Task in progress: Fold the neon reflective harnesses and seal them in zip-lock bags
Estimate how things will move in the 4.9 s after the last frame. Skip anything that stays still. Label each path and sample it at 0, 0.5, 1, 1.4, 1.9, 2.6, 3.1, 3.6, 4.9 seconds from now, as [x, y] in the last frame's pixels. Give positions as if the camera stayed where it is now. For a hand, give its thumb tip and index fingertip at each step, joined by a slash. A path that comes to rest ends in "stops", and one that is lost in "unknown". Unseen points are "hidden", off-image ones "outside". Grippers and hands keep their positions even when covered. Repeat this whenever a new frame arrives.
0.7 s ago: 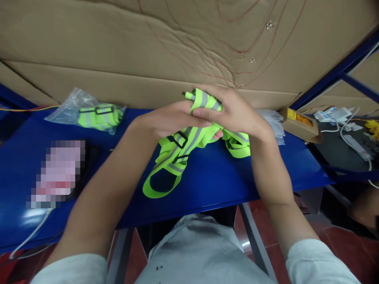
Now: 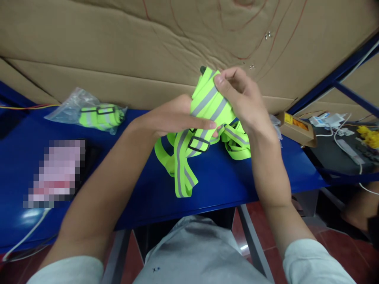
neon reflective harness: [195, 130] [193, 135] [213, 129] [213, 120] [203, 128] [215, 114] [212, 110] [211, 104] [213, 110]
left hand: [221, 128]/[220, 124] [218, 130]/[216, 126] [234, 126]/[233, 123] [225, 132]/[223, 128] [221, 130]/[225, 119] [225, 132]/[226, 118] [228, 125]/[224, 113] [219, 122]/[221, 114] [220, 132]/[220, 121]
right hand: [213, 73]/[216, 84] [191, 111]/[192, 98] [214, 85]/[216, 63] [231, 59]/[224, 91] [228, 69]/[207, 74] [210, 95]/[208, 57] [210, 88]/[203, 59] [208, 95]/[204, 56] [211, 86]/[216, 83]

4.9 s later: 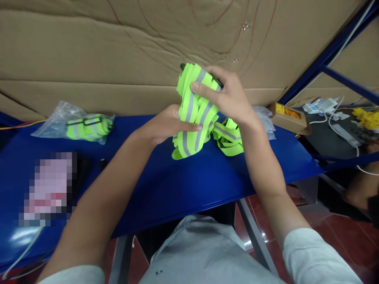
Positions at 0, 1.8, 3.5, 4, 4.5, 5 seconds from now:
neon reflective harness: [194, 109] [192, 115] [180, 77] [178, 92] [193, 149] [190, 151]
clear zip-lock bag: hidden hidden hidden hidden [217, 104] [203, 111]
left hand: [204, 130]/[205, 119] [200, 139]/[203, 126] [197, 92]/[185, 63] [182, 89]/[177, 80] [199, 150]/[190, 125] [196, 148]/[190, 133]
right hand: [186, 86]/[193, 81] [171, 96]/[195, 109] [189, 67]/[185, 52] [219, 70]/[206, 81] [217, 120]/[215, 119] [201, 136]/[197, 136]

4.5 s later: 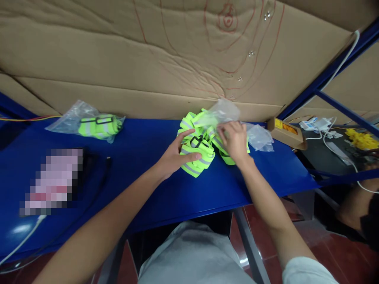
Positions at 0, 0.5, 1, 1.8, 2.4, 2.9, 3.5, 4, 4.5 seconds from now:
neon reflective harness: [197, 154] [194, 156] [190, 147] [193, 140] [196, 139] [198, 139] [196, 136] [194, 137] [193, 141]
clear zip-lock bag: [222, 115] [209, 120] [193, 117] [196, 105] [192, 97] [187, 105] [171, 120] [168, 121] [181, 137]
left hand: [203, 156]/[196, 132] [201, 153]/[195, 140] [197, 144]/[182, 139] [197, 145]/[183, 135] [188, 135]/[187, 130] [190, 137]/[200, 135] [191, 139]/[194, 132] [191, 138]/[191, 130] [202, 147]/[209, 140]
right hand: [221, 129]/[219, 128] [206, 142]/[202, 142] [207, 146]/[197, 138] [190, 152]/[195, 137] [192, 150]/[197, 132] [199, 145]/[202, 132] [195, 149]/[206, 130] [197, 145]/[206, 130] [210, 140]/[208, 131]

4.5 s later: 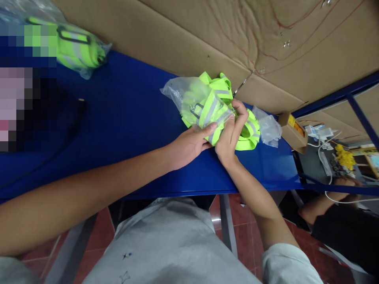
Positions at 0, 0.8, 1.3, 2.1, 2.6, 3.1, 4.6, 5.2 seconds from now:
neon reflective harness: [207, 110] [201, 107] [211, 107] [205, 124] [189, 135] [196, 147] [178, 153] [180, 156]
clear zip-lock bag: [194, 101] [187, 98] [202, 102] [205, 122] [190, 133] [196, 147] [178, 151] [179, 154]
left hand: [220, 122]/[227, 116] [209, 111]/[218, 113] [227, 129]/[224, 139] [214, 146]/[215, 108] [212, 153]/[213, 122] [212, 149]/[215, 122] [185, 129]/[190, 132] [187, 129]/[193, 135]
right hand: [232, 116]/[230, 104] [199, 127]/[210, 100] [216, 116]/[227, 110] [203, 143]/[203, 135] [194, 158]/[185, 139] [217, 154]/[213, 131] [201, 139]/[208, 143] [203, 145]/[209, 144]

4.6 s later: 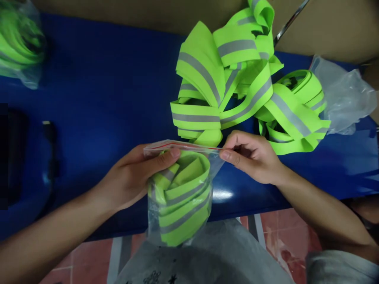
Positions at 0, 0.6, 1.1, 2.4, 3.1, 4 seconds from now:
neon reflective harness: [181, 197] [184, 199] [189, 206] [201, 212] [205, 225] [202, 229]
clear zip-lock bag: [181, 192] [182, 194] [188, 201] [200, 207] [204, 221] [201, 226]
left hand: [188, 147]/[198, 145] [190, 149]/[203, 150] [183, 158]/[201, 150] [210, 172]/[222, 165] unknown
right hand: [217, 163]/[230, 159] [221, 164]/[231, 161] [228, 171]/[238, 169] [221, 179]/[231, 177] [220, 188]/[226, 188] [213, 195]/[222, 195]

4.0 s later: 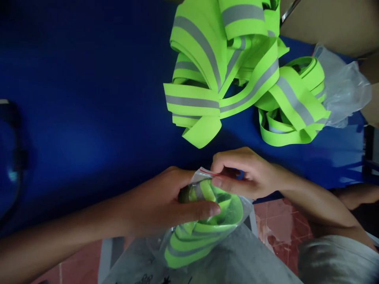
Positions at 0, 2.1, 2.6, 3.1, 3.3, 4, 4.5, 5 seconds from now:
neon reflective harness: [214, 67] [214, 67] [219, 72] [200, 76] [198, 73] [204, 121] [215, 117] [214, 122]
left hand: [214, 213]/[209, 207] [117, 81]/[106, 49] [199, 126]/[203, 95] [143, 99]/[150, 56] [149, 110]/[175, 72] [177, 134]/[196, 120] [191, 140]/[197, 136] [183, 141]/[197, 144]
right hand: [211, 187]/[221, 187] [215, 165]/[210, 167] unknown

